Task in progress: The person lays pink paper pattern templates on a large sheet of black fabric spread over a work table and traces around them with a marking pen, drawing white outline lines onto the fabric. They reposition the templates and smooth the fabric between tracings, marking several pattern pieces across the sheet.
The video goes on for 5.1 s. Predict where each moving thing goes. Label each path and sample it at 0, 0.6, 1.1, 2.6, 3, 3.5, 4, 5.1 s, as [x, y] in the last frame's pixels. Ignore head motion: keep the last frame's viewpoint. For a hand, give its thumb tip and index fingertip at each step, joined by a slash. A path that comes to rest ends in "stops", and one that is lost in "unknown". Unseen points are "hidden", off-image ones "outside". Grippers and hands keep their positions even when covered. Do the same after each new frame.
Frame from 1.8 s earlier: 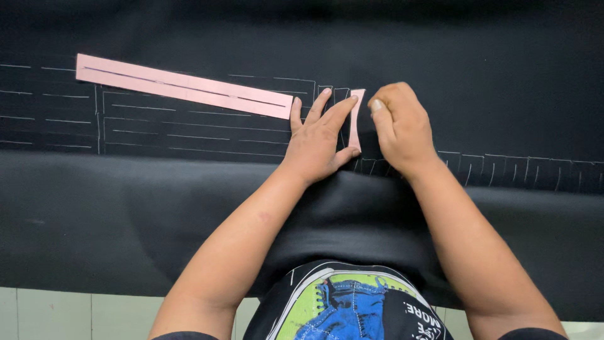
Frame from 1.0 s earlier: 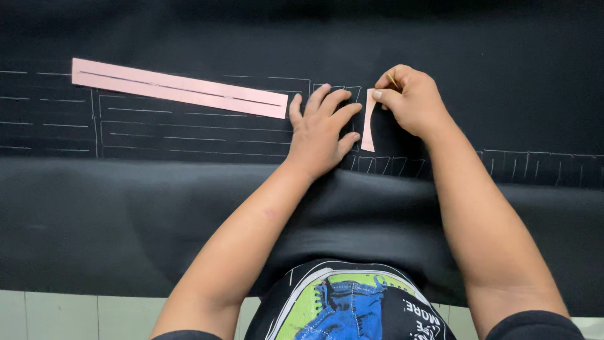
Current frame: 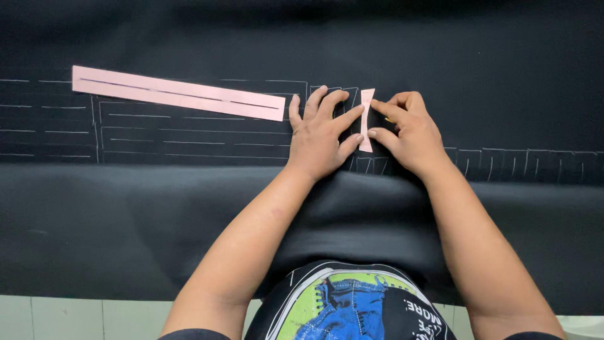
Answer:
thin yellow marking pen: [389, 119] [389, 121] [389, 123] [371, 84] [381, 92] [391, 152] [379, 151] [382, 130]
left hand: [360, 140]/[362, 110] [363, 141]/[363, 110] [363, 142]/[364, 111] [363, 138]/[363, 126] [364, 141]/[364, 124] [364, 139]/[368, 123] [358, 150]/[365, 125] [360, 149]/[363, 110]
right hand: [372, 133]/[374, 105] [372, 135]/[373, 103] [373, 135]/[372, 105] [371, 80]/[373, 79] [385, 90]/[387, 89] [386, 154]/[386, 150] [374, 155]/[374, 149] [369, 135]/[371, 136]

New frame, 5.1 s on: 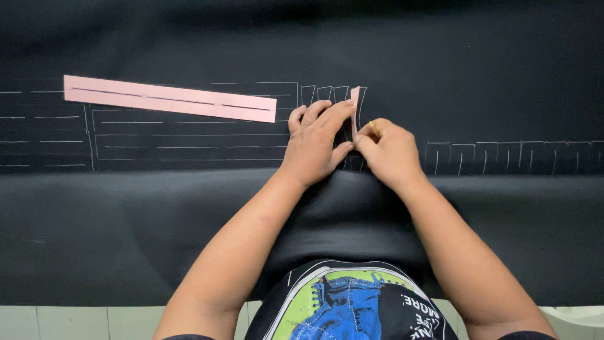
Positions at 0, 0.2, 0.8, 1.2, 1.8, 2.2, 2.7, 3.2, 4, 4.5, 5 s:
small curved pink paper template: [354, 116] [378, 110] [374, 119] stops
thin yellow marking pen: [374, 128] [400, 121] [399, 136] [400, 137] [401, 129] [379, 110] [383, 81] [384, 106] [392, 152] [393, 121] [396, 126]
left hand: [352, 148]/[353, 109] [354, 146]/[355, 111] [370, 138]/[370, 110] [369, 139]/[370, 109] [372, 143]/[374, 120] [374, 142]/[376, 119] [372, 143]/[373, 120] [373, 144]/[372, 121] [369, 138]/[374, 124] [373, 148]/[375, 106] [374, 150]/[369, 94]
right hand: [360, 134]/[363, 135] [382, 128]/[384, 126] [377, 137]/[377, 135] [379, 136]/[376, 133] [407, 105]/[398, 105] [381, 104]/[382, 102] [380, 83]/[380, 82] [390, 106]/[391, 104] [384, 153]/[383, 148] [385, 121]/[384, 117] [379, 125]/[380, 128]

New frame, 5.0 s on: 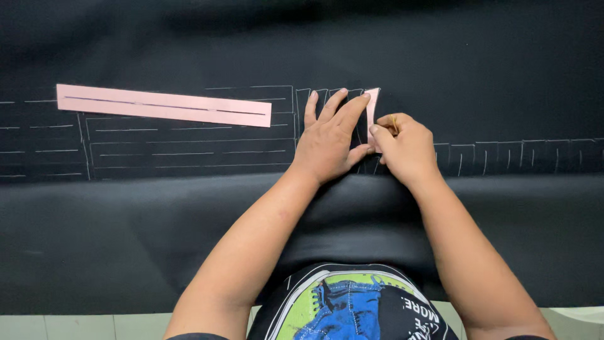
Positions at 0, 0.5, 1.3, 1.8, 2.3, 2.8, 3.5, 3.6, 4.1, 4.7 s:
small curved pink paper template: [371, 119] [379, 116] [389, 117] stops
thin yellow marking pen: [394, 127] [398, 130] [411, 130] [411, 130] [409, 128] [409, 130] [394, 112] [393, 112] [402, 80] [400, 110]
left hand: [371, 152]/[366, 96] [375, 155]/[367, 97] [374, 149]/[387, 118] [374, 144]/[386, 119] [385, 147]/[388, 115] [385, 147]/[390, 118] [386, 145]/[390, 124] stops
right hand: [377, 127]/[377, 129] [382, 131]/[385, 130] [394, 133]/[391, 130] [394, 134]/[392, 130] [398, 132]/[393, 114] [398, 136]/[392, 116] [396, 103]/[398, 97] [395, 104]/[397, 99] [399, 78]/[398, 77] [406, 110]/[408, 108]

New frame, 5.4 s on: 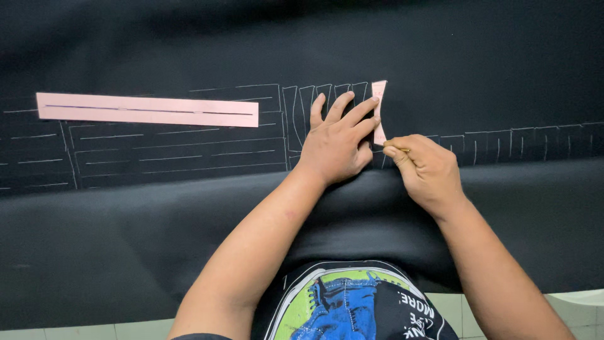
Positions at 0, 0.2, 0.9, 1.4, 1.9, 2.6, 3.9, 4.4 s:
small curved pink paper template: [377, 112] [377, 112] [377, 113] [406, 105] [395, 112] stops
thin yellow marking pen: [398, 148] [397, 142] [396, 123] [437, 108] [424, 118] [432, 120] [414, 74] [415, 88]
left hand: [368, 145]/[375, 122] [375, 146]/[375, 121] [378, 145]/[376, 98] [374, 140]/[379, 108] [375, 140]/[391, 117] [395, 144]/[397, 108] [396, 143]/[399, 117] [394, 145]/[399, 114]
right hand: [388, 149]/[388, 144] [386, 140]/[387, 137] [384, 122]/[385, 119] [408, 118]/[412, 114] [398, 123]/[400, 123] [414, 120]/[409, 114] [412, 73]/[413, 73] [424, 89]/[424, 88]

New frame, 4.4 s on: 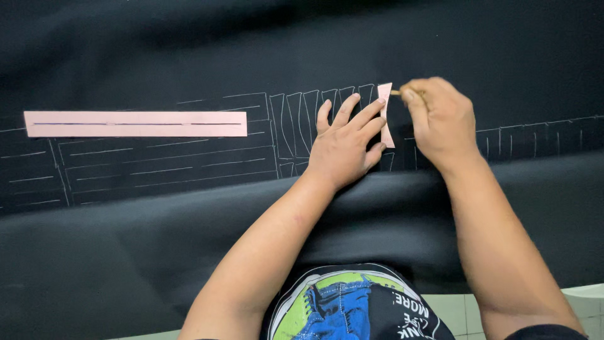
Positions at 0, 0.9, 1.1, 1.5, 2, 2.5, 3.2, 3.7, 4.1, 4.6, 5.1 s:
thin yellow marking pen: [398, 93] [409, 148] [400, 134] [403, 110] hidden hidden hidden hidden hidden hidden hidden
left hand: [382, 148]/[385, 118] [379, 151]/[385, 126] [386, 143]/[387, 120] [385, 144]/[383, 95] [378, 137]/[369, 92] [372, 138]/[363, 99] [374, 134]/[366, 96] [375, 132]/[363, 93] [375, 132]/[365, 94] [377, 128]/[379, 98] [373, 128]/[364, 95]
right hand: [407, 93]/[407, 92] [402, 147]/[401, 144] [403, 135]/[403, 131] [404, 109]/[404, 106] [502, 171]/[510, 181] [500, 184]/[508, 191] [498, 189]/[513, 187] [489, 196]/[508, 187] [492, 197]/[509, 188] [494, 197]/[511, 188] [444, 129]/[440, 115]

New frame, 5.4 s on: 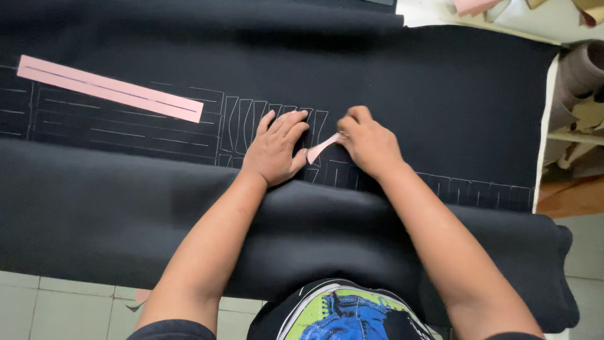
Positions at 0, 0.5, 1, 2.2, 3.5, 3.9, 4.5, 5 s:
small curved pink paper template: [327, 144] [372, 134] [393, 122] [418, 116] [353, 150] [351, 152] stops
thin yellow marking pen: hidden [388, 155] hidden hidden [393, 153] [393, 156] [397, 166] [396, 166]
left hand: [306, 152]/[305, 125] [331, 197]/[323, 172] [326, 202]/[324, 178] [276, 152]/[269, 130] [319, 154]/[323, 136] [324, 156]/[328, 145] [316, 153]/[323, 142] [325, 161]/[328, 148]
right hand: [338, 139]/[342, 128] [376, 157]/[387, 147] [396, 141]/[400, 139] [422, 131]/[431, 132] [377, 153]/[375, 148] [376, 155]/[374, 149] [377, 168]/[379, 151] [377, 166]/[378, 150]

